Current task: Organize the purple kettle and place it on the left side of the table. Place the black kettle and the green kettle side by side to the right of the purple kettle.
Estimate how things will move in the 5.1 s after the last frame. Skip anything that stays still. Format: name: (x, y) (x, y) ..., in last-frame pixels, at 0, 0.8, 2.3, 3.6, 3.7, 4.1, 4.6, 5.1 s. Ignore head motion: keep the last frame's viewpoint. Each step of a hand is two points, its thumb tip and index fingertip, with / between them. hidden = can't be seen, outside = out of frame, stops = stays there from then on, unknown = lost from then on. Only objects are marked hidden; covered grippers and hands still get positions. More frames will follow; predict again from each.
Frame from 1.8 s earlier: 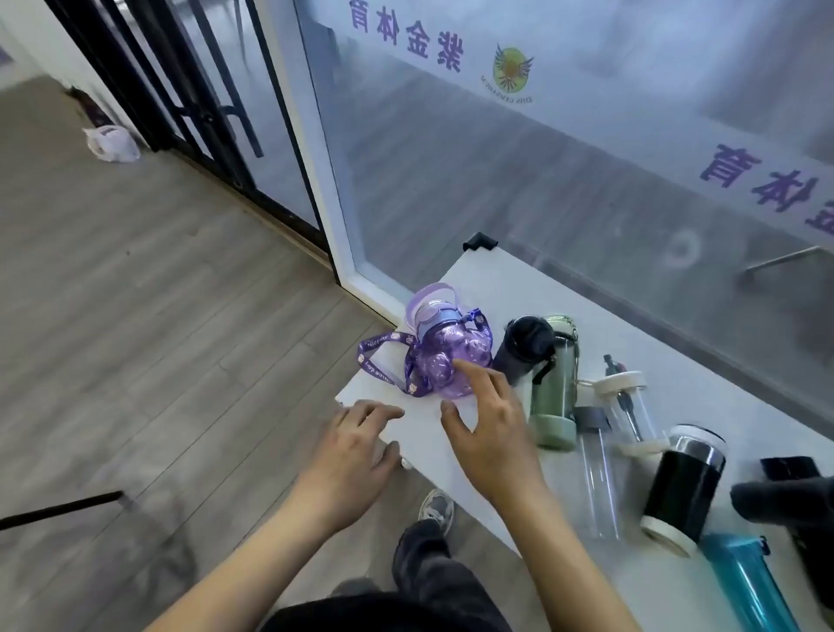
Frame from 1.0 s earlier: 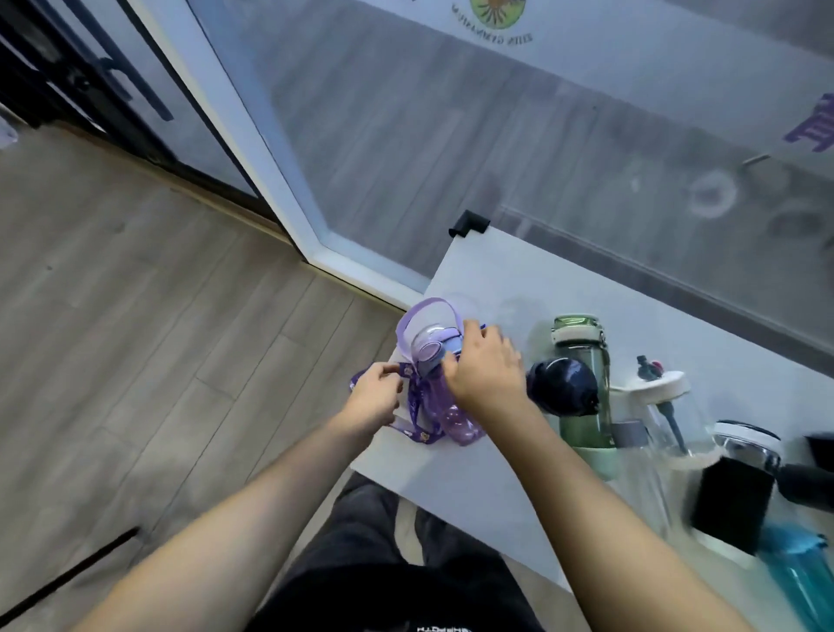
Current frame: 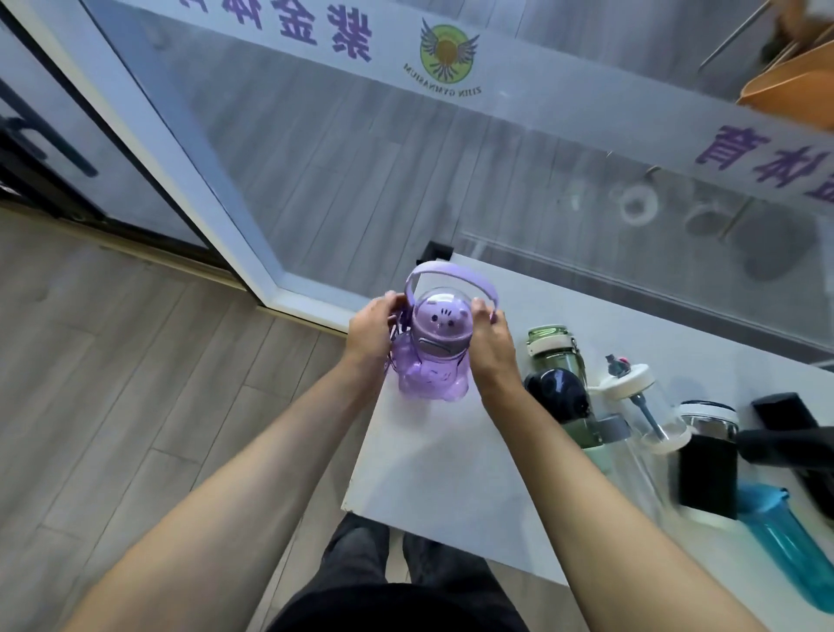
purple bottle with handle and strap: (437, 344) (443, 366) (490, 291) (480, 268) stops
left hand: (397, 299)/(411, 306) (424, 315)/(411, 337) (442, 258)/(445, 235) (479, 249)/(458, 237) (478, 251)/(458, 236) (494, 315)/(499, 295) (561, 414)/(568, 375) (580, 434)/(581, 378)
right hand: (479, 300)/(469, 308) (458, 339)/(488, 314) (477, 276)/(529, 262) (486, 278)/(538, 235) (497, 276)/(540, 237) (580, 310)/(588, 292) (610, 406)/(615, 384) (601, 388)/(599, 366)

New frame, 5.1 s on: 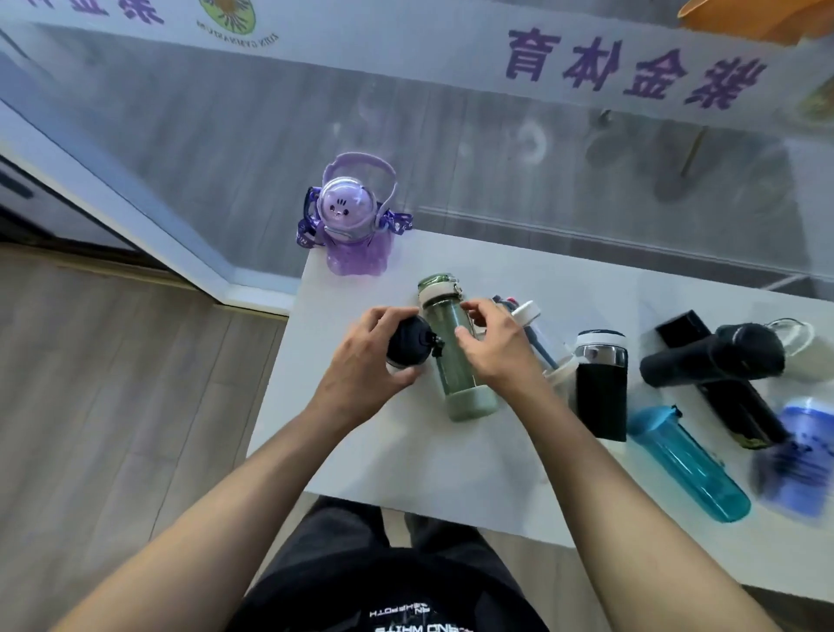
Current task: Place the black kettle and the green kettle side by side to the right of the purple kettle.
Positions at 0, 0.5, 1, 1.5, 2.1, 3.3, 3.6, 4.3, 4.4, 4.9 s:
black bottle with wrist loop: (408, 343) (382, 324) (386, 313) (421, 270) (448, 233) (456, 227) stops
green translucent bottle: (455, 348) (456, 349) (463, 341) (482, 318) (476, 312) (539, 208) (538, 219) (535, 224) (534, 224) (524, 224)
left hand: (419, 371)/(416, 316) (393, 345)/(387, 292) (393, 335)/(387, 282) (427, 288)/(419, 236) (456, 244)/(445, 189) (460, 232)/(473, 184) (441, 244)/(456, 187) (451, 232)/(462, 191) stops
right hand: (457, 326)/(461, 306) (423, 301)/(450, 280) (436, 301)/(471, 270) (470, 334)/(504, 279) (459, 326)/(492, 275) (528, 210)/(570, 161) (530, 222)/(561, 176) (530, 230)/(563, 179) (526, 229)/(559, 179) (518, 228)/(550, 178)

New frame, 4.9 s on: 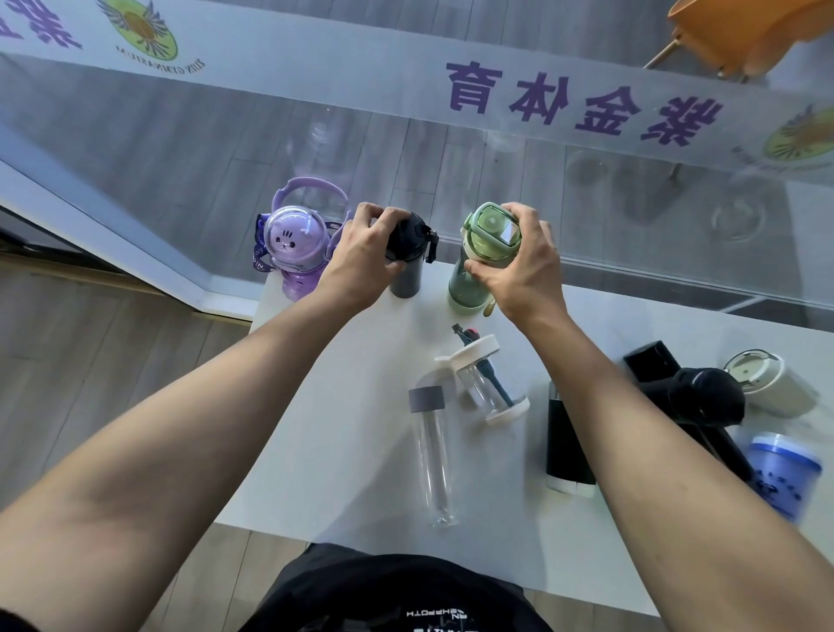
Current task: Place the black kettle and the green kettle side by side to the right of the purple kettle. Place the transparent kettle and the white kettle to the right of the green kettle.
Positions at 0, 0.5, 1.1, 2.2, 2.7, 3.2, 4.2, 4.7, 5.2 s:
clear bottle with grey cap: (434, 455) (434, 455) (434, 455) (560, 361) (559, 278) stops
white-lidded straw bottle: (486, 378) (486, 378) (486, 378) (486, 378) (486, 378) (486, 378) (482, 375) (496, 367) (646, 349)
left hand: (398, 267)/(407, 221) (402, 299)/(405, 250) (444, 436)/(416, 385) (486, 435)/(484, 384) (502, 411)/(503, 368) (501, 414)/(501, 372) (435, 436)/(432, 401) (444, 436)/(441, 396) (514, 427)/(519, 390)
right hand: (468, 266)/(502, 213) (496, 285)/(545, 232) (490, 426)/(496, 392) (570, 370)/(610, 335) (560, 282)/(584, 248) (556, 280)/(578, 247) (443, 363)/(485, 336) (479, 395)/(517, 342) (625, 386)/(693, 318)

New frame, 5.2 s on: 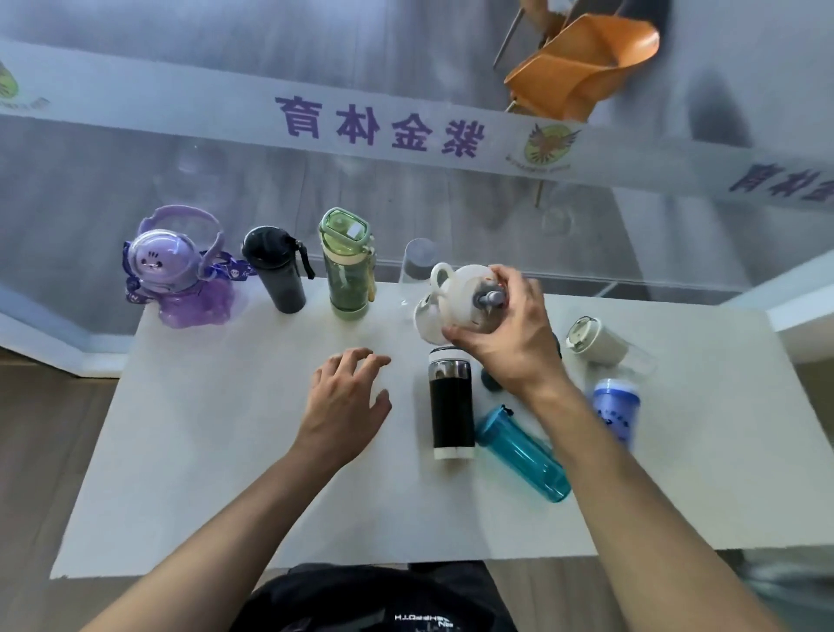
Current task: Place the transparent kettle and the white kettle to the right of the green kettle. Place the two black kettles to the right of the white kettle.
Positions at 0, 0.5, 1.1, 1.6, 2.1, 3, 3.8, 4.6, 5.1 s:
white-lidded straw bottle: (460, 302) (499, 269) (469, 282) (472, 284) stops
black bottle with flip lid: (495, 377) (495, 377) (495, 377) (495, 377) (504, 362) (591, 291) (540, 285) (544, 284) (550, 285)
left hand: (381, 395)/(383, 363) (450, 396)/(444, 371) (466, 393)/(460, 366) (459, 388)/(454, 361) (481, 380)/(481, 352) (512, 393)/(511, 364) (560, 406)/(560, 363) (554, 422)/(556, 376) (504, 414)/(489, 378)
right hand: (445, 331)/(487, 273) (503, 291)/(519, 240) (475, 301)/(479, 261) (470, 303)/(483, 255) (531, 341)/(540, 305) (614, 303)/(650, 258) (556, 293)/(564, 252) (551, 292)/(564, 248) (542, 367)/(546, 340)

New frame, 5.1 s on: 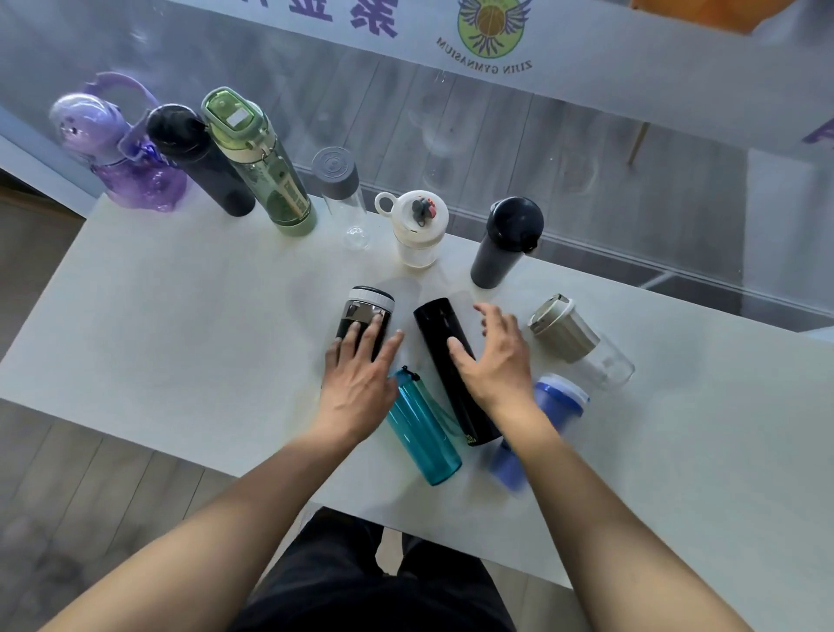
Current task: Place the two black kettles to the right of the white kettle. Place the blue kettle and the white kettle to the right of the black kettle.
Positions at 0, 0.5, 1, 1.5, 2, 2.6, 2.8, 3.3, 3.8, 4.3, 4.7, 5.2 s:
glossy black cylindrical thermos: (457, 371) (460, 365) (506, 346) (520, 360) (572, 343) (633, 255) (622, 259) (617, 259) (613, 258) stops
teal translucent bottle: (421, 427) (421, 427) (421, 427) (433, 405) (457, 373) (476, 365) (482, 368) (486, 360) (488, 366) (485, 369) (501, 380) (610, 415)
left hand: (395, 376)/(393, 332) (382, 378)/(377, 341) (387, 404)/(436, 368) (400, 410)/(424, 374) (443, 398)/(475, 351) (481, 390)/(501, 339) (487, 394)/(508, 344) (491, 388)/(512, 337) (487, 394)/(510, 344) (488, 404)/(508, 334) (512, 424)/(524, 344) (632, 475)/(652, 386)
right hand: (452, 336)/(476, 307) (428, 325)/(461, 297) (495, 346)/(552, 315) (506, 364)/(564, 337) (560, 348)/(635, 327) (616, 258)/(668, 217) (610, 267)/(653, 223) (607, 264)/(650, 219) (607, 263)/(648, 220) (614, 264)/(702, 211) (525, 428)/(551, 356) (588, 460)/(668, 398)

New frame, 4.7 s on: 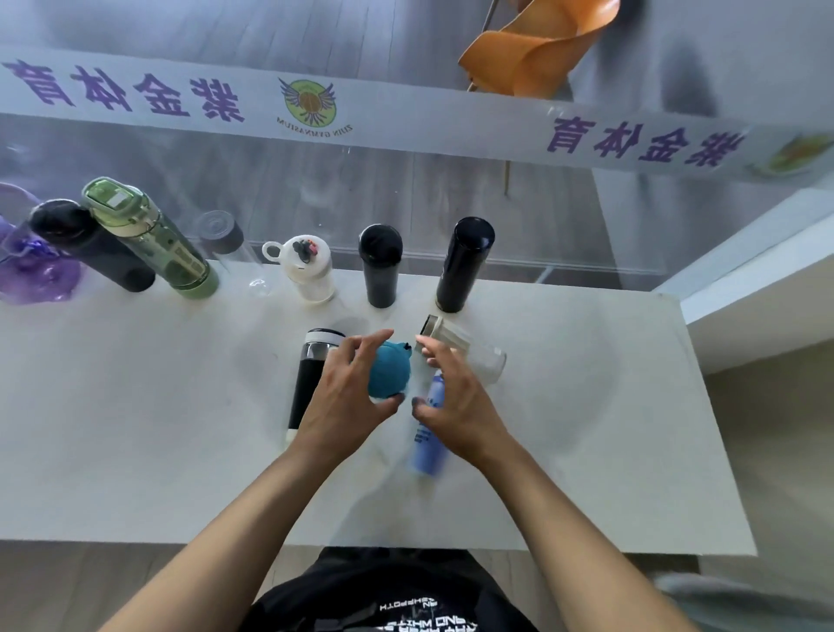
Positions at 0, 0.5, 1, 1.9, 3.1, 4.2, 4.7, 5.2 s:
teal translucent bottle: (388, 369) (470, 371) (568, 328) (531, 274) stops
clear tumbler with cream lid and sleeve: (460, 348) (460, 348) (460, 348) (460, 348) (472, 338) (592, 383) (614, 305) (613, 279)
periwinkle blue printed cup: (431, 427) (431, 427) (431, 427) (431, 427) (437, 431) (490, 380) (514, 376) (532, 370)
left hand: (400, 400)/(390, 330) (485, 406)/(478, 333) (514, 369)/(504, 339) (475, 410)/(468, 369) (457, 445)/(449, 390) (517, 417)/(509, 352) (551, 405)/(542, 343) (572, 396)/(560, 336)
right hand: (412, 401)/(417, 337) (453, 405)/(497, 342) (559, 345)/(596, 302) (527, 284)/(547, 248) (467, 360)/(482, 327) (563, 402)/(600, 362) (589, 324)/(614, 285) (589, 294)/(608, 254)

